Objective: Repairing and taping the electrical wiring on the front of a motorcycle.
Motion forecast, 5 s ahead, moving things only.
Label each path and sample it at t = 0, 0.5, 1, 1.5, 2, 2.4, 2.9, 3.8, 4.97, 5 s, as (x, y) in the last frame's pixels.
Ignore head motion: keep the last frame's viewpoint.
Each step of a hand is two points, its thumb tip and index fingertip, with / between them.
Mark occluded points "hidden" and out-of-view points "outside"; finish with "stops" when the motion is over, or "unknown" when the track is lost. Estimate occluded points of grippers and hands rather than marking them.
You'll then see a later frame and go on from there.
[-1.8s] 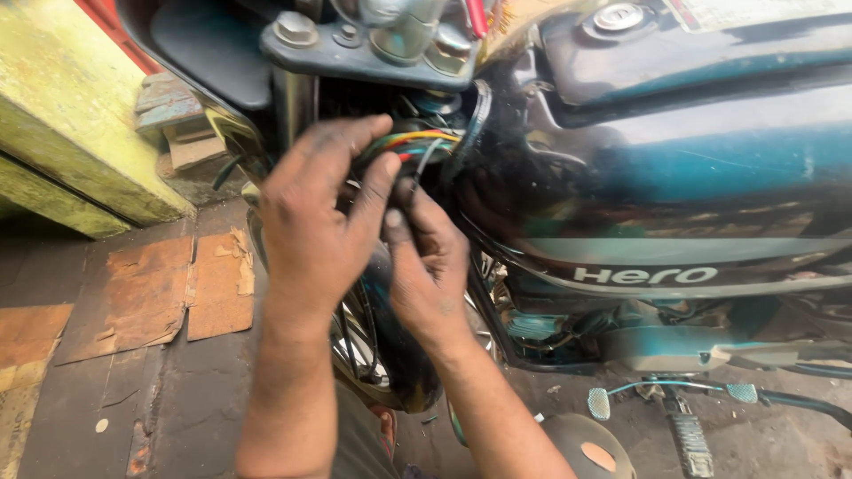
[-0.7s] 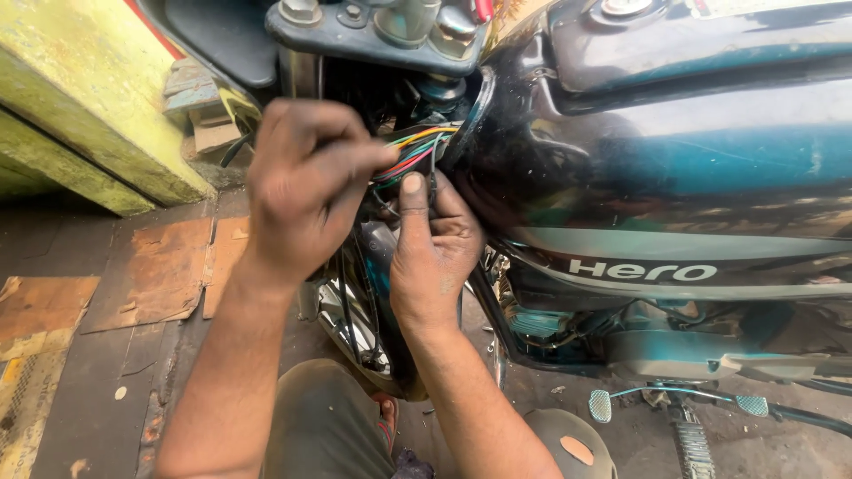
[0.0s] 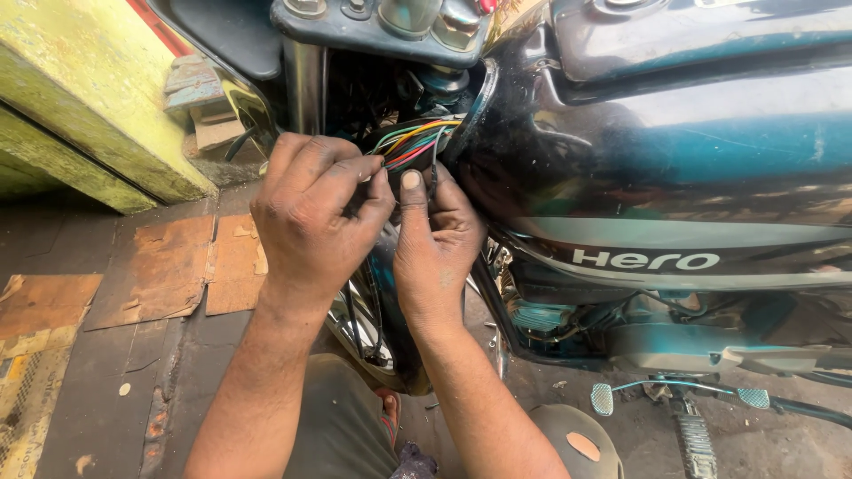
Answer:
left hand: (384, 177)/(374, 160) (348, 180)/(342, 174) (356, 183)/(345, 173) (345, 192)/(324, 154) (317, 182)/(319, 171) (335, 215)/(337, 187) (308, 168)/(306, 163) (411, 144)/(391, 114) (402, 134)/(395, 126) (400, 128)/(394, 121)
right hand: (407, 177)/(399, 156) (405, 180)/(399, 173) (402, 192)/(386, 175) (380, 200)/(382, 190) (330, 232)/(331, 229) (338, 229)/(347, 215) (407, 185)/(420, 169) (396, 197)/(397, 168) (429, 168)/(403, 167) (428, 169)/(402, 169)

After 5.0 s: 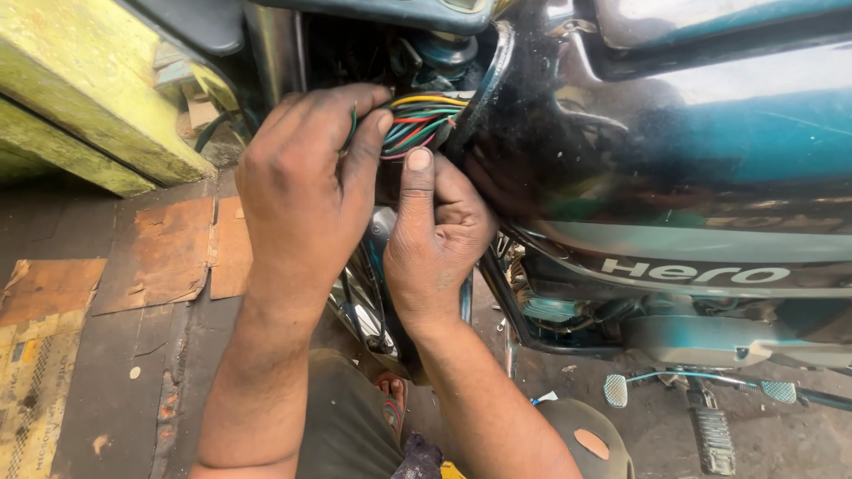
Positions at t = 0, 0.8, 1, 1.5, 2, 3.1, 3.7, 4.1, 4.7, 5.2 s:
left hand: (384, 109)/(376, 101) (363, 167)/(367, 140) (370, 162)/(365, 132) (372, 161)/(366, 130) (365, 127)/(360, 111) (374, 143)/(373, 126) (380, 182)/(388, 144) (362, 153)/(345, 87) (380, 158)/(382, 92) (387, 160)/(394, 119)
right hand: (419, 158)/(390, 157) (409, 167)/(387, 154) (407, 168)/(386, 158) (394, 168)/(384, 173) (395, 168)/(386, 171) (404, 171)/(398, 154) (399, 166)/(399, 148) stops

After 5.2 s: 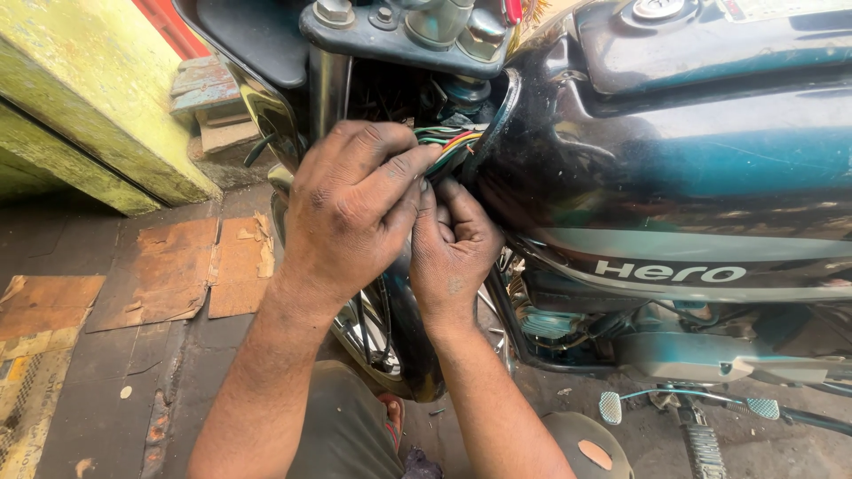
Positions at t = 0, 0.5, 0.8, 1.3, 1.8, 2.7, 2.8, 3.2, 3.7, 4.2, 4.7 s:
multicolored wiring bundle: (449, 146) (446, 143) (438, 143) (448, 134) (449, 137) (424, 133) (425, 136) (433, 132) (434, 130) (437, 128) (448, 127)
left hand: (421, 176)/(432, 142) (419, 206)/(439, 157) (401, 218)/(417, 175) (416, 149)/(422, 115) (442, 171)/(425, 128) (380, 134)/(387, 126) (381, 136)/(385, 117) (403, 143)/(396, 133) (422, 159)/(413, 159) (399, 137)/(401, 112) (410, 171)/(384, 140)
right hand: (422, 187)/(414, 189) (430, 189)/(424, 172) (438, 184)/(417, 201) (429, 188)/(421, 172) (443, 193)/(421, 180) (400, 231)/(408, 201) (398, 228)/(397, 212) (401, 232)/(395, 225) (405, 233)/(402, 234) (407, 237)/(400, 228) (398, 236)/(397, 233)

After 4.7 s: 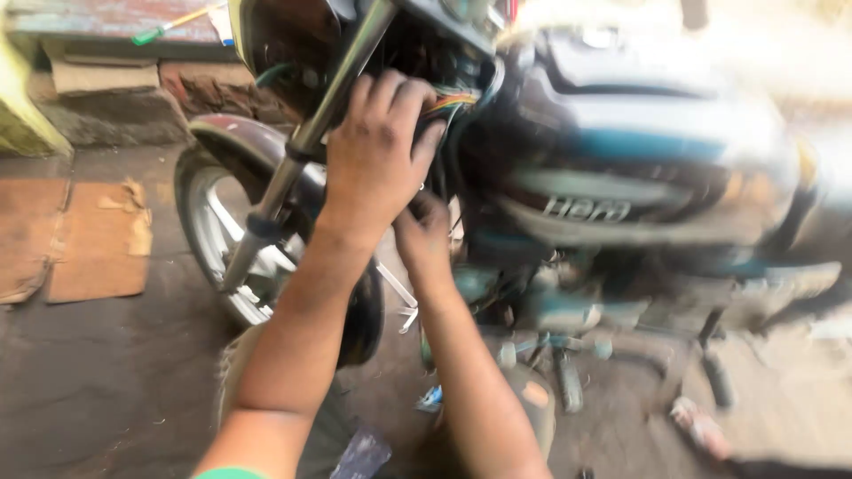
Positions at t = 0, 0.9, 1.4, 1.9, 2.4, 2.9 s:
multicolored wiring bundle: (450, 104) (434, 87) (407, 81) (392, 82) (399, 87) (399, 83)
left hand: (437, 130)/(421, 101) (395, 116)/(405, 91) (389, 138)/(398, 89) (386, 152)/(404, 89) (391, 145)/(398, 86) (395, 146)/(405, 84)
right hand: (380, 201)/(375, 200) (384, 198)/(383, 203) (409, 196)/(401, 184) (451, 88)/(405, 62) (455, 87)/(423, 59) (446, 89)/(414, 58)

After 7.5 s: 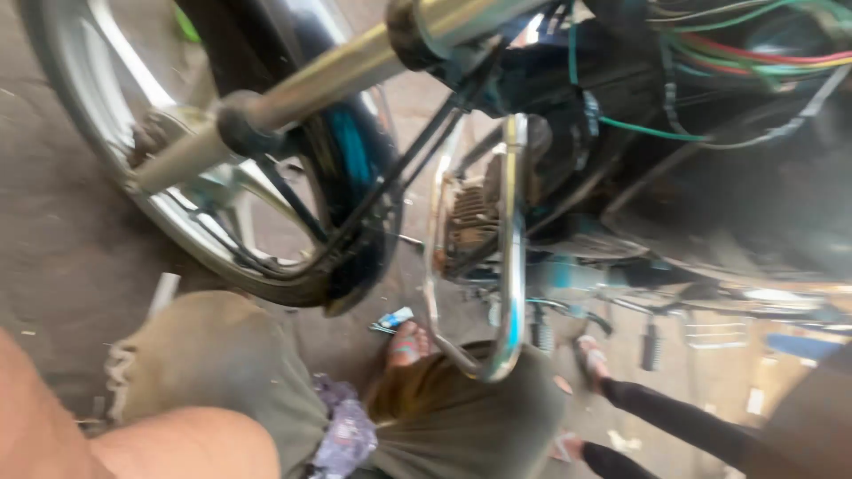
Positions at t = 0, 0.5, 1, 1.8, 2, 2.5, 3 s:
multicolored wiring bundle: (752, 51) (752, 51) (752, 51) (752, 51) (752, 51) (790, 93) (733, 106)

